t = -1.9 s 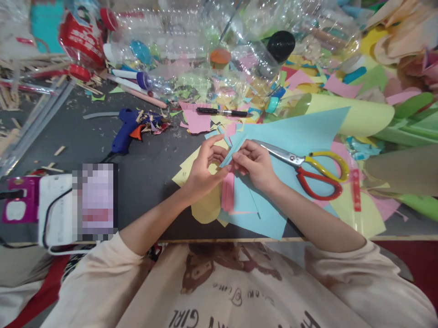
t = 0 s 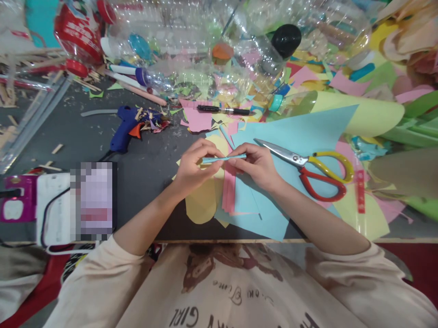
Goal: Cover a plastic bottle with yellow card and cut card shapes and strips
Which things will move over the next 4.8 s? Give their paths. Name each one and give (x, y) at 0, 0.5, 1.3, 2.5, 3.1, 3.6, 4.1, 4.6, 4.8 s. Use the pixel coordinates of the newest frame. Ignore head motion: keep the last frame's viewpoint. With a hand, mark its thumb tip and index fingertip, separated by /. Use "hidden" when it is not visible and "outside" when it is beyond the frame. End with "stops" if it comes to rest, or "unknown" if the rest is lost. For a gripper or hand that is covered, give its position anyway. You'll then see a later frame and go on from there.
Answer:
left hand: (224, 160)/(222, 161) (225, 163)/(222, 149) (218, 158)/(219, 152) (221, 156)/(213, 157) (227, 164)/(211, 144) (225, 162)/(216, 151) (223, 158)/(222, 160) stops
right hand: (227, 160)/(230, 161) (228, 157)/(231, 160) (231, 155)/(234, 157) (233, 151)/(237, 158) (230, 157)/(231, 159) (227, 158)/(229, 161) (225, 159)/(223, 154) stops

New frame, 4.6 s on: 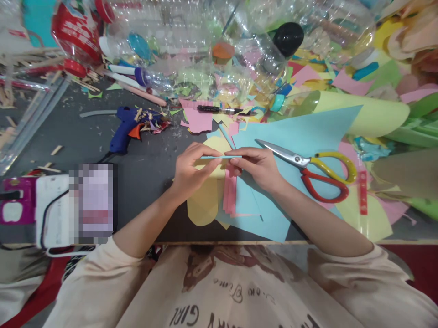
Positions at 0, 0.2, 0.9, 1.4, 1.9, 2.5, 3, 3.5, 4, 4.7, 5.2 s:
narrow folded blue card strip: (222, 158) (221, 158) (222, 154) (225, 151) (227, 147) (226, 151) (220, 147) (226, 150) (223, 152) (212, 156) hidden
blue hot glue gun: (127, 123) (127, 123) (127, 123) (127, 123) (127, 123) (127, 123) (127, 123) (127, 123) (134, 121) (176, 128) (184, 130)
clump of paper and wood scraps: (157, 123) (157, 123) (157, 123) (157, 123) (157, 123) (157, 123) (157, 123) (157, 123) (157, 123) (206, 129) (215, 136)
left hand: (221, 158)/(221, 160) (221, 157)/(220, 160) (219, 156)/(214, 157) (221, 153)/(209, 154) (195, 139)/(195, 153) (215, 150)/(214, 155) (204, 135)/(199, 146) (202, 141)/(201, 151) (164, 130)/(151, 126) (194, 149)/(166, 139) (197, 155)/(176, 141)
right hand: (227, 161)/(223, 158) (228, 160)/(224, 158) (234, 153)/(231, 155) (241, 145)/(238, 151) (242, 144)/(238, 146) (236, 152)/(231, 150) (239, 147)/(242, 150) (237, 151)/(241, 152) (231, 154)/(234, 154) (217, 157)/(213, 152) (203, 135)/(208, 146)

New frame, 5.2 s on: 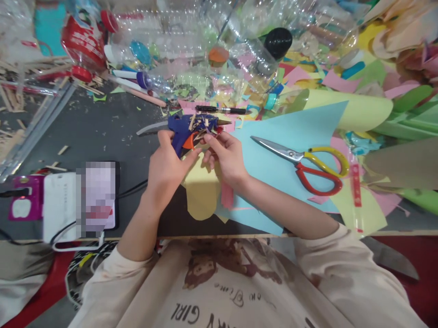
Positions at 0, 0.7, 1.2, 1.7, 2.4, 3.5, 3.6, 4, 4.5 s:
blue hot glue gun: (183, 128) (186, 132) (185, 131) (179, 126) (191, 131) hidden hidden (137, 117) (130, 118)
clump of paper and wood scraps: (211, 133) (214, 130) (214, 128) (213, 128) (214, 134) (214, 129) (213, 130) (209, 131) (190, 135)
left hand: (196, 152)/(176, 139) (196, 150)/(178, 144) (190, 144)/(179, 142) (181, 138)/(176, 139) (204, 150)/(183, 143) unknown
right hand: (200, 131)/(206, 143) (203, 131)/(211, 140) (203, 132)/(209, 139) (200, 130)/(206, 140) (193, 132)/(203, 146) (199, 130)/(204, 145) (198, 131)/(203, 145) (200, 136)/(201, 144) (198, 151)/(211, 156)

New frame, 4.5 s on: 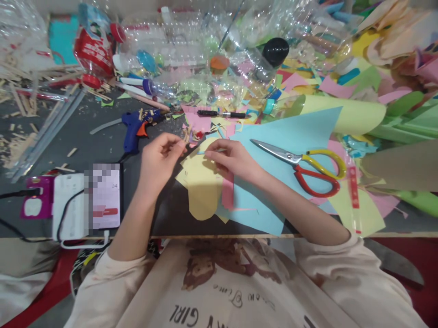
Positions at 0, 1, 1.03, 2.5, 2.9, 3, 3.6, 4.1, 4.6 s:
clump of paper and wood scraps: (192, 138) (95, 116) stops
light blue card sheet: (286, 153) (286, 153) (286, 153) (286, 153) (286, 153) (286, 153) (286, 153) (286, 158) (240, 167)
scissors with red and yellow handles: (298, 160) (298, 160) (298, 160) (298, 160) (298, 160) (298, 160) (298, 160) (300, 162) (307, 159)
left hand: (182, 144)/(181, 147) (169, 136)/(173, 131) (169, 136)/(173, 131) unknown
right hand: (200, 153)/(212, 158) (243, 142)/(253, 163) (246, 139)/(256, 163) (252, 139)/(250, 164) (252, 139)/(250, 164) (253, 139)/(250, 164) (235, 161)/(250, 167) (259, 154)/(257, 155) (287, 153)/(283, 153)

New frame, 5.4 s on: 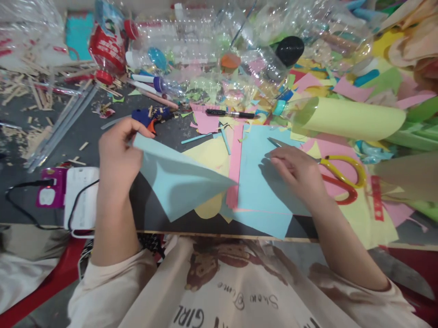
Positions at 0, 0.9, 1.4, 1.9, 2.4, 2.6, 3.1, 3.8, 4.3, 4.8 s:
light blue card sheet: (179, 178) (206, 189) (217, 193) (228, 187) stops
left hand: (142, 141)/(152, 138) (204, 148)/(212, 147) (187, 142)/(192, 142) (195, 150)/(200, 148) (199, 156)/(211, 144) (217, 172)/(228, 154) (222, 184)/(227, 163) stops
right hand: (273, 160)/(266, 164) (246, 156)/(241, 149) (259, 165)/(261, 153) (256, 161)/(247, 138) (257, 172)/(239, 152) (251, 175)/(238, 157) (237, 190)/(235, 167) (238, 186)/(234, 165) stops

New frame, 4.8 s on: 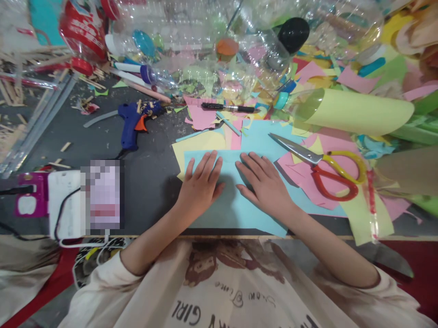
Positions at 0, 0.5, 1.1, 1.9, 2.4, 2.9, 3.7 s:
light blue card sheet: (229, 189) (228, 189) (229, 189) (229, 187) (229, 188) (230, 188) (242, 164)
left hand: (219, 181)/(223, 160) (220, 179)/(225, 158) (219, 180)/(223, 157) (200, 174)/(199, 156) (199, 169)/(199, 155) (195, 167)/(197, 154) (199, 148)/(195, 163)
right hand: (237, 184)/(232, 163) (236, 185)/(233, 165) (232, 165)/(222, 152) (267, 164)/(259, 151) (268, 162)/(262, 152) (262, 162)/(264, 146) (311, 162)/(315, 150)

